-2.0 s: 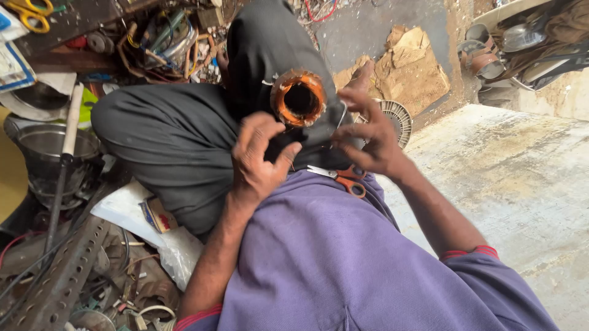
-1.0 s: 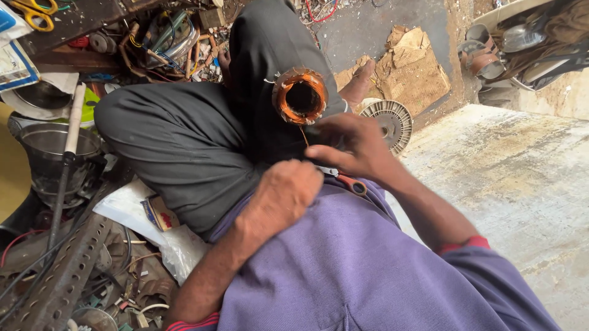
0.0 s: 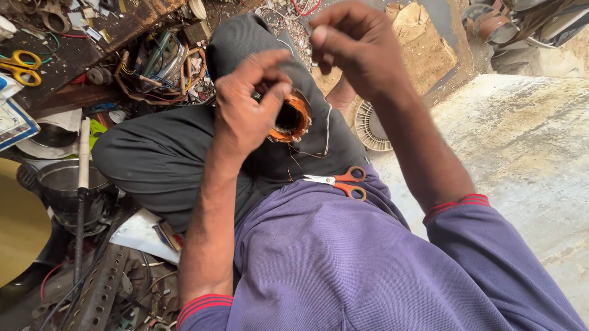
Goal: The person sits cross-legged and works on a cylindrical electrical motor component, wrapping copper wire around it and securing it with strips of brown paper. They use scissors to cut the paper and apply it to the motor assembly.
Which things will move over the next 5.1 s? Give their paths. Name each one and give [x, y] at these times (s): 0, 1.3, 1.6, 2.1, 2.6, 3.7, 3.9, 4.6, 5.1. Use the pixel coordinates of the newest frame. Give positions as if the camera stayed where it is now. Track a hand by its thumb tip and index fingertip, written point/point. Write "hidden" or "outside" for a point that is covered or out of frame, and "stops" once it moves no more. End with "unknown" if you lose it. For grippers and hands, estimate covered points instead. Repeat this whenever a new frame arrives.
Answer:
left hand: [285, 85]/[281, 53] [270, 65]/[268, 65] [289, 92]/[286, 84] [211, 47]/[214, 44] [300, 105]/[294, 91] [296, 54]/[293, 32] [276, 90]/[270, 83] [291, 80]/[286, 80] [288, 64]/[285, 67]
right hand: [318, 34]/[315, 27] [327, 43]/[324, 44] [343, 51]/[337, 45] [305, 103]/[310, 99] [350, 76]/[344, 83] [301, 92]/[302, 92] [310, 87]/[308, 87] [302, 102]/[304, 97] [328, 110]/[324, 110]

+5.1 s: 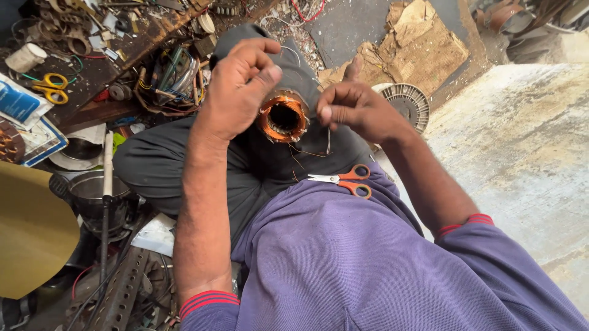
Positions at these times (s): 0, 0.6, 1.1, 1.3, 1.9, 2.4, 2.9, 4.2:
copper-wound motor stator: [283, 116] [283, 116] [284, 129] [285, 126] [278, 122] [278, 122] [278, 122] [287, 117]
left hand: [281, 71]/[278, 73] [169, 40]/[173, 31] [263, 104]/[262, 100] [228, 114]/[232, 113] [147, 178]/[100, 176] [252, 139]/[245, 137] [236, 133]/[198, 114] [278, 103]/[276, 86]
right hand: [323, 114]/[320, 114] [414, 49]/[421, 29] [279, 112]/[275, 100] [278, 98]/[278, 93] [334, 49]/[347, 33] [316, 120]/[315, 112] [316, 116]/[316, 72] [291, 106]/[291, 87]

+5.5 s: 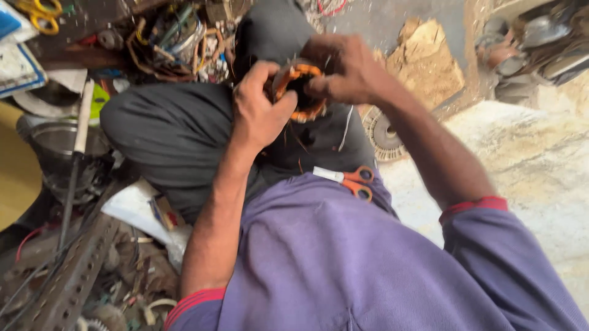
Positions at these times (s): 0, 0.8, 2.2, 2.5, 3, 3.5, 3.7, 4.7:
copper-wound motor stator: [299, 91] [310, 91] [299, 63] [306, 54] [301, 72] [297, 84] [295, 80] [306, 87]
left hand: [291, 88]/[278, 70] [259, 110]/[249, 89] [261, 54]/[269, 46] [297, 64]/[285, 34] [287, 55]/[286, 43] [295, 81]/[267, 47] [308, 124]/[292, 91] [293, 82]/[287, 57]
right hand: [312, 86]/[307, 58] [327, 85]/[323, 59] [317, 50]/[309, 33] [324, 40]/[316, 22] [301, 53]/[305, 46] [297, 67]/[300, 54] [306, 78]/[303, 53] [319, 92]/[310, 59]

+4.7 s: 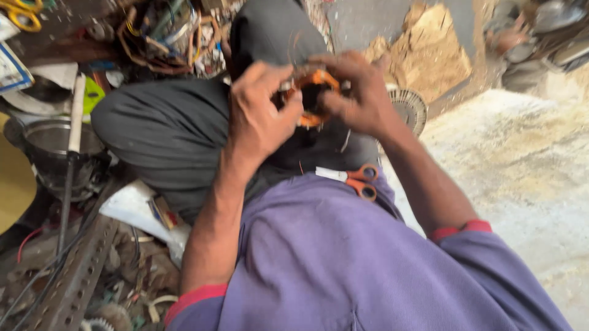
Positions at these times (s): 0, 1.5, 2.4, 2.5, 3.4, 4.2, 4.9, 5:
copper-wound motor stator: [311, 96] [311, 115] [316, 106] [318, 101] [313, 101] [313, 121] [308, 114] [314, 108]
left hand: [297, 91]/[292, 65] [302, 114]/[296, 95] [307, 107]/[301, 78] [316, 114]/[294, 77] [326, 145]/[287, 85] [270, 114]/[262, 83] [304, 101]/[298, 81] [305, 103]/[300, 82]
right hand: [325, 100]/[316, 64] [326, 120]/[316, 82] [331, 105]/[320, 75] [331, 101]/[323, 71] [322, 106]/[323, 74] [332, 118]/[334, 90] [318, 109]/[322, 79] [323, 101]/[316, 78]

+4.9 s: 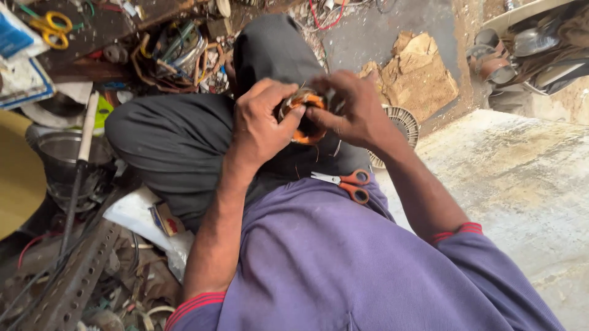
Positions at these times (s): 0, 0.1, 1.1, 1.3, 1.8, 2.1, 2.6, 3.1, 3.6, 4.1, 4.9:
copper-wound motor stator: [305, 117] [310, 111] [304, 109] [306, 114] [303, 114] [308, 112] [312, 108] [316, 116] [315, 120] [315, 118] [313, 109]
left hand: [301, 104]/[296, 86] [302, 105]/[297, 85] [315, 134]/[299, 123] [319, 149]/[306, 124] [296, 104]/[293, 83] [304, 111]/[299, 86] [303, 110]/[287, 64] [296, 87]/[286, 64] [265, 137]/[270, 124] [302, 108]/[291, 105] [291, 112]/[285, 112]
right hand: [314, 112]/[318, 85] [319, 105]/[313, 83] [307, 98]/[299, 77] [308, 108]/[297, 78] [315, 121]/[315, 84] [324, 118]/[321, 91] [355, 94]/[354, 71] [329, 106]/[331, 78] [308, 102]/[311, 97] [310, 101]/[306, 97] [317, 99]/[303, 94]

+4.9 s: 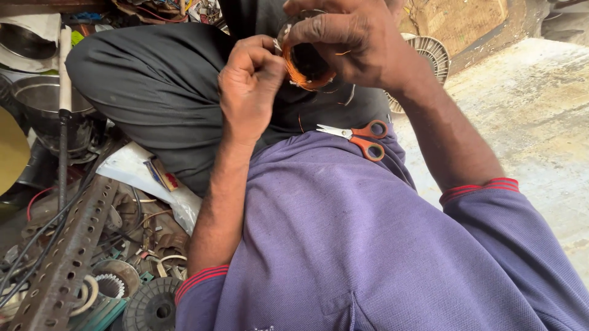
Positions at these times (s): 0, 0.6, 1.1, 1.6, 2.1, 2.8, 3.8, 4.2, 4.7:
copper-wound motor stator: [308, 57] [309, 50] [307, 65] [307, 65] [307, 65] [316, 67] [313, 53] stops
left hand: [284, 61]/[277, 60] [311, 84]/[317, 70] [248, 112]/[241, 110] [271, 88]/[272, 65] [279, 89]/[271, 61] [281, 87]/[279, 73] [309, 135]/[310, 99] [319, 137]/[316, 135] [239, 120]/[234, 103]
right hand: [316, 41]/[296, 36] [377, 52]/[377, 42] [401, 62]/[405, 48] [543, 50]/outside [348, 93]/[371, 35] [313, 112]/[321, 34] [342, 95]/[350, 74] [352, 129]/[353, 114] [346, 53]/[346, 40]

